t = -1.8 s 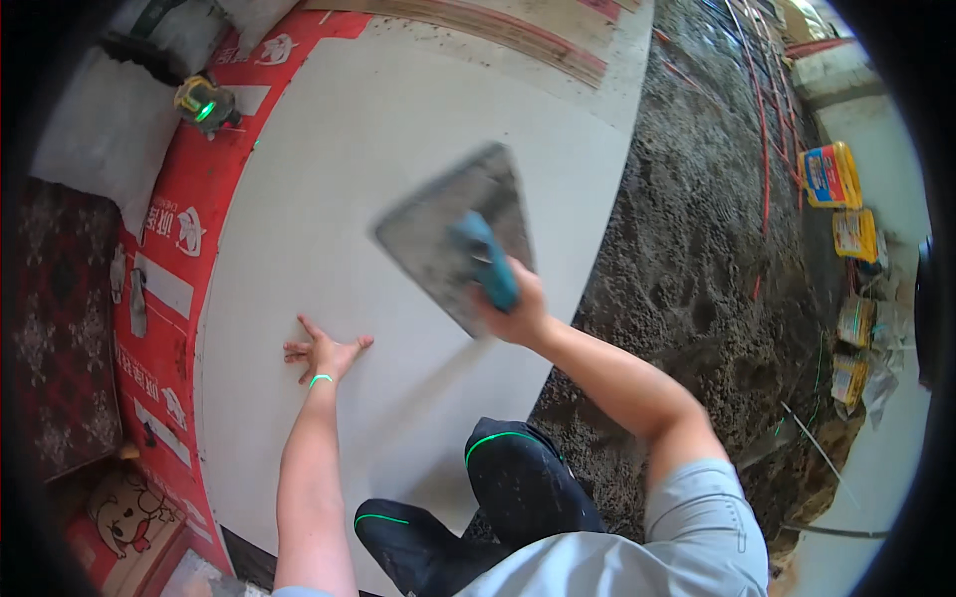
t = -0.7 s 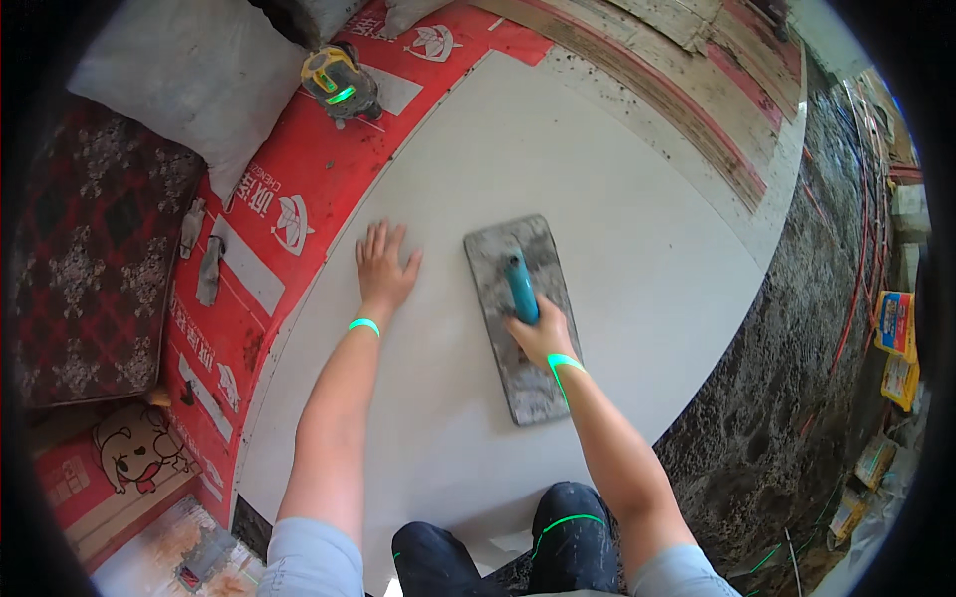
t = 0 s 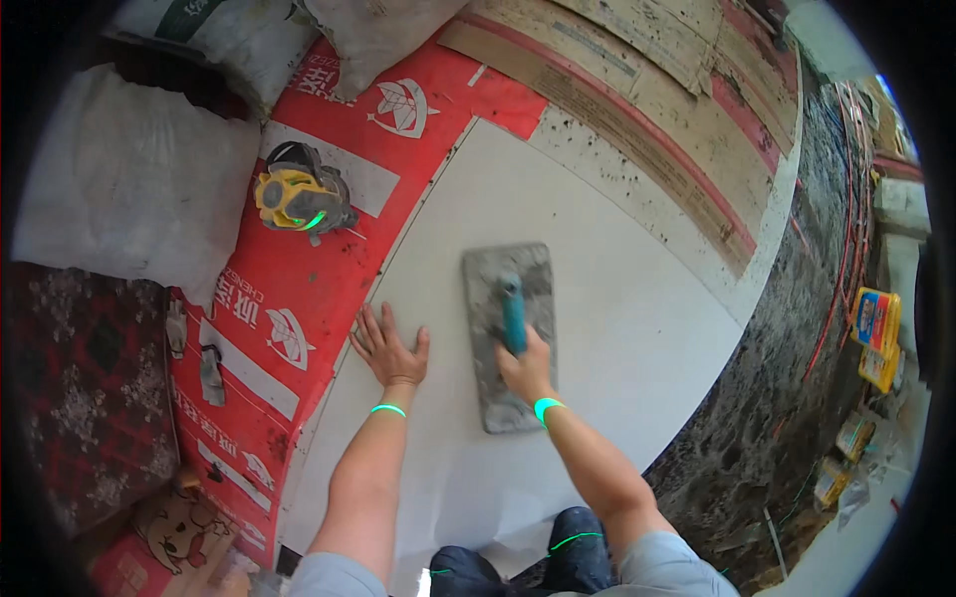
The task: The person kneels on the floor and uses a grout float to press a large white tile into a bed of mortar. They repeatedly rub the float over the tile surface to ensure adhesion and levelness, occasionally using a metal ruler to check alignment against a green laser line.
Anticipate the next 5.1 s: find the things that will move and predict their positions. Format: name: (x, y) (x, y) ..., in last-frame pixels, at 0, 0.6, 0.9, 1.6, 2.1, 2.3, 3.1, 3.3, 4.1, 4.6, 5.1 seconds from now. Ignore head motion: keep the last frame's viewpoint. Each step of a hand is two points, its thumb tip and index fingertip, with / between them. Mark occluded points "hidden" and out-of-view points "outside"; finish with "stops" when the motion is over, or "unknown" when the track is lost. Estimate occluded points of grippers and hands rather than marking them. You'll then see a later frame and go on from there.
grout float with teal handle: (511, 337) (509, 387) (486, 295) (525, 356) (572, 429) (608, 422) (628, 413) (614, 453) (478, 462) (505, 453) (405, 524)
left hand: (420, 326)/(380, 299) (401, 339)/(361, 313) unknown
right hand: (501, 349)/(512, 340) (487, 413)/(491, 388) (481, 331)/(490, 321) (514, 364)/(525, 355) (563, 432)/(570, 428) (602, 424)/(608, 423) (610, 418)/(617, 412) (603, 453)/(612, 442) (477, 468)/(486, 463) (506, 453)/(514, 451) (411, 532)/(405, 519)

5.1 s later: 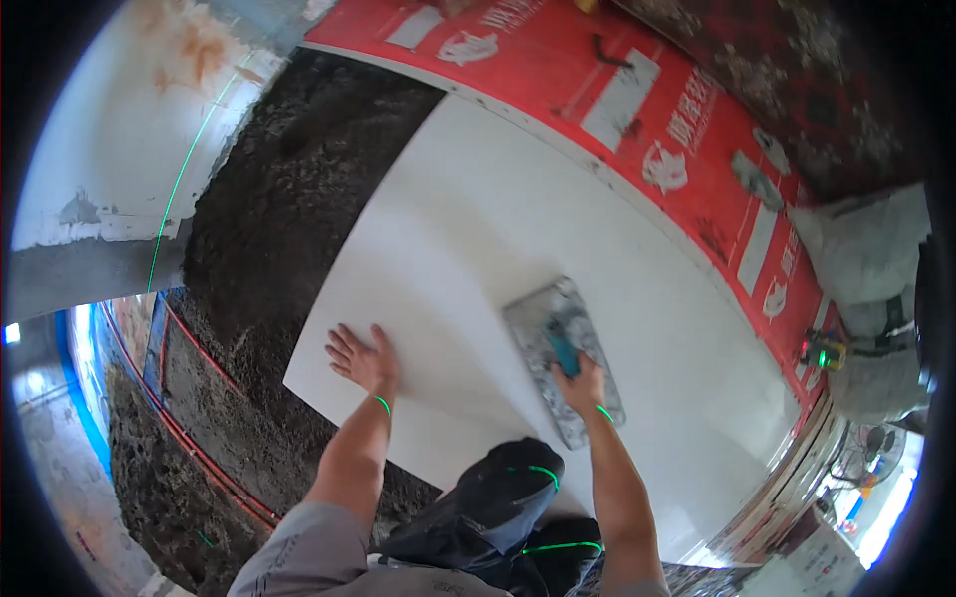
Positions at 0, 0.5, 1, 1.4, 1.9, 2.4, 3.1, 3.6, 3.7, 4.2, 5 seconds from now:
grout float with teal handle: (563, 358) (480, 301) (445, 260) (462, 218) (525, 301) (549, 416) (614, 435) (435, 375) (416, 381) (397, 326) (414, 347)
left hand: (375, 326)/(336, 325) (399, 348)/(354, 338) (402, 348)/(358, 343) (402, 345)/(357, 340) (409, 333)/(367, 326) (401, 349)/(365, 319) (255, 536)/(278, 531) (341, 372)/(322, 342) (355, 358)/(328, 327) (361, 371)/(332, 332) (370, 393)/(342, 344)
right hand: (554, 367)/(569, 356) (468, 304)/(487, 297) (446, 279)/(459, 272) (453, 236)/(471, 234) (518, 302)/(536, 298) (546, 408)/(559, 415) (625, 423)/(634, 424) (426, 374)/(446, 367) (407, 381)/(426, 375) (399, 348)/(424, 345) (405, 349)/(427, 349)

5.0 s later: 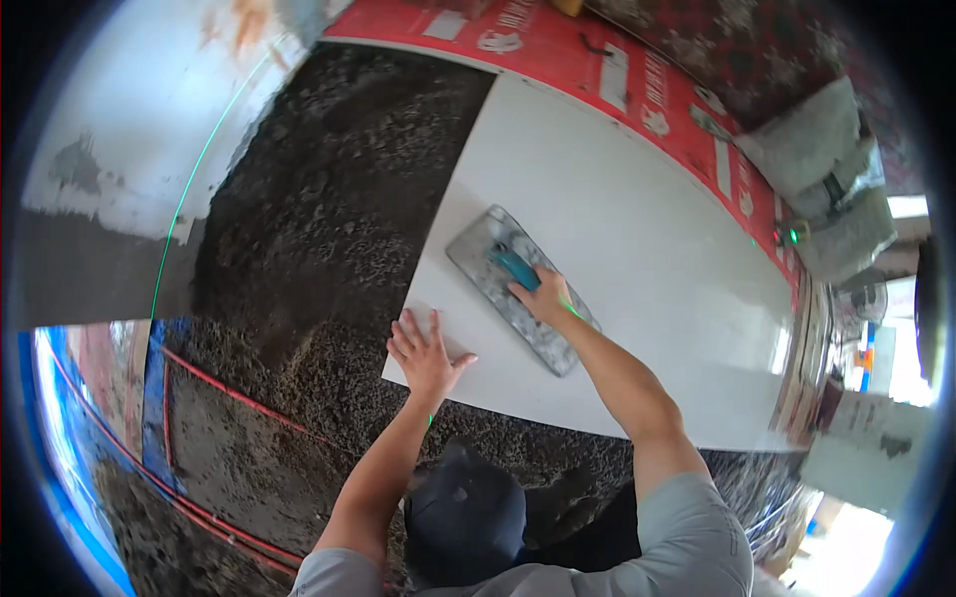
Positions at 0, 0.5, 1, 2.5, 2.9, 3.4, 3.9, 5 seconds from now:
grout float with teal handle: (521, 288) (540, 322) (566, 352) (722, 397) (715, 400) (684, 395) (658, 353) (527, 267)
left hand: (472, 363)/(432, 316) (451, 367)/(417, 311) (425, 357)/(398, 303) (631, 338)/(622, 308) (629, 334)/(620, 305) (633, 341)/(626, 312) (579, 391)/(596, 354) (433, 331)/(407, 312)
right hand: (515, 291)/(532, 287) (537, 340)/(547, 330) (548, 355)/(558, 346) (717, 402)/(718, 405) (707, 402)/(717, 406) (692, 386)/(692, 392) (661, 346)/(664, 346) (537, 299)/(544, 287)

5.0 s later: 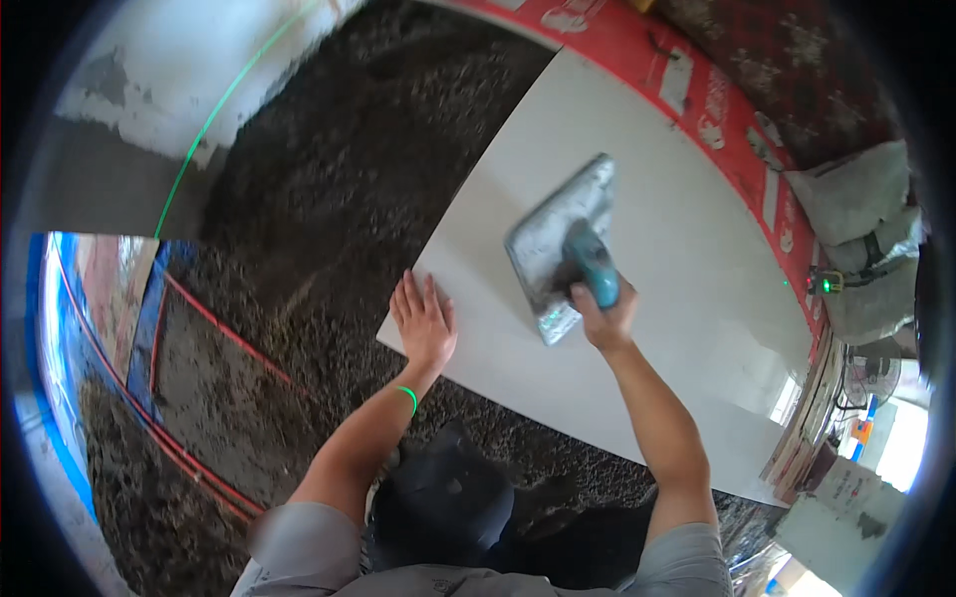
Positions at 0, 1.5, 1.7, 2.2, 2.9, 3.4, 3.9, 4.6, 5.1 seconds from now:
grout float with teal handle: (565, 249) (566, 245) (580, 177) (589, 247) (570, 331) (589, 348) stops
left hand: (450, 300)/(427, 273) (471, 303)/(438, 273) (456, 306)/(424, 277) (462, 304)/(432, 273) (430, 289)/(407, 266) (420, 301)/(428, 275) (417, 350)/(425, 315) (611, 380)/(642, 356) (595, 389)/(639, 353)
right hand: (569, 286)/(579, 275) (558, 217)/(580, 227) (577, 184)/(589, 198) (585, 271)/(600, 275) (548, 335)/(560, 322) (641, 559)/(638, 559) outside outside outside

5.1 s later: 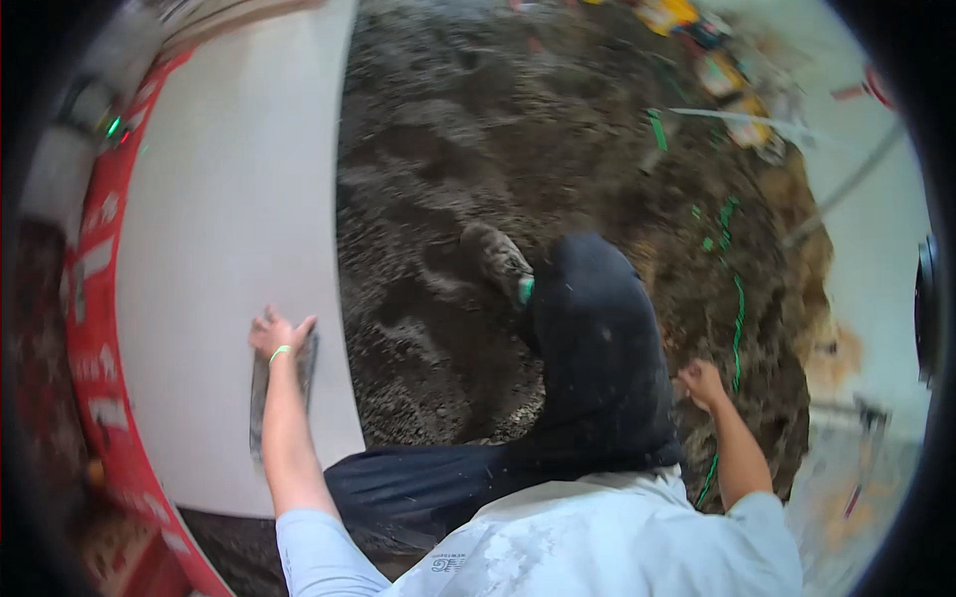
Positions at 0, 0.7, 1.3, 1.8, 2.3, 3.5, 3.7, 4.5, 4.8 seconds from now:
grout float with teal handle: (282, 397) (282, 397) (282, 397) (282, 397) (282, 397) (286, 393) (289, 357) (288, 351) (288, 326)
long metal ruler: (750, 118) (750, 118) (671, 64) outside (279, 277) outside outside outside outside
left hand: (314, 324)/(264, 307) (318, 336)/(284, 331) (441, 461)/(440, 467) (481, 396)/(478, 395) (329, 287)/(358, 296) outside outside outside outside
right hand: (682, 376)/(687, 378) (750, 134)/(745, 142) (681, 19)/(689, 17) outside (378, 120)/(372, 118) (292, 411)/(278, 406) (294, 368)/(281, 364) (292, 360)/(280, 357) (291, 339)/(278, 336)

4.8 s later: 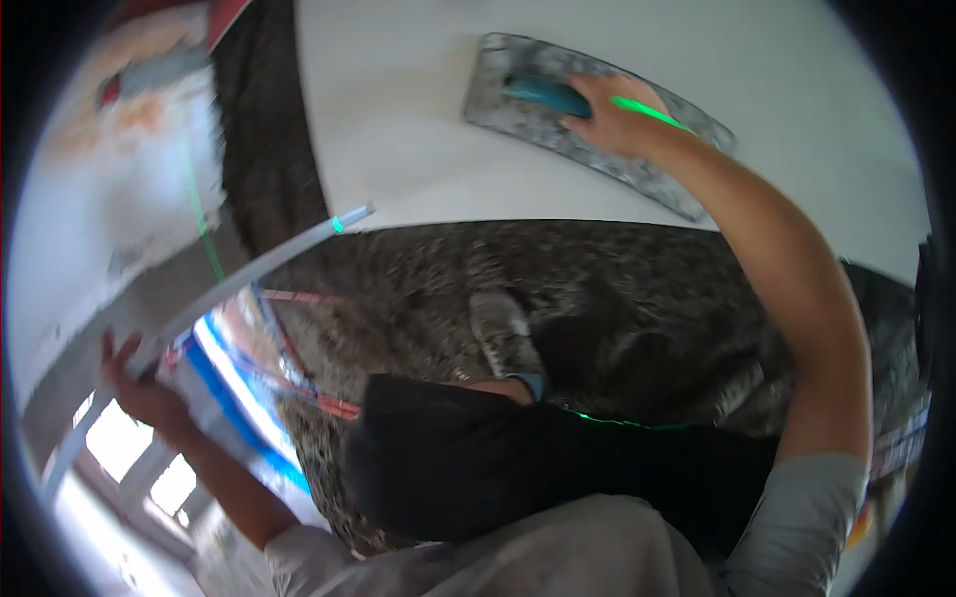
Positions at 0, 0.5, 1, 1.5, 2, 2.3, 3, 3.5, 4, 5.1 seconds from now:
grout float with teal handle: (595, 122) (854, 157) (864, 180) (868, 196) (865, 178) (833, 153) (480, 108) (499, 133) (446, 126) (417, 85)
long metal ruler: (179, 322) (300, 207) (891, 204) hidden (57, 311) (339, 450) (298, 359) stops
right hand: (573, 120)/(577, 95) (850, 141)/(857, 132) (878, 161)/(878, 150) (880, 172)/(880, 161) (860, 152)/(863, 140) (838, 147)/(846, 142) (474, 112)/(486, 87) (504, 148)/(523, 124) (456, 136)/(477, 115) (435, 117)/(447, 88)

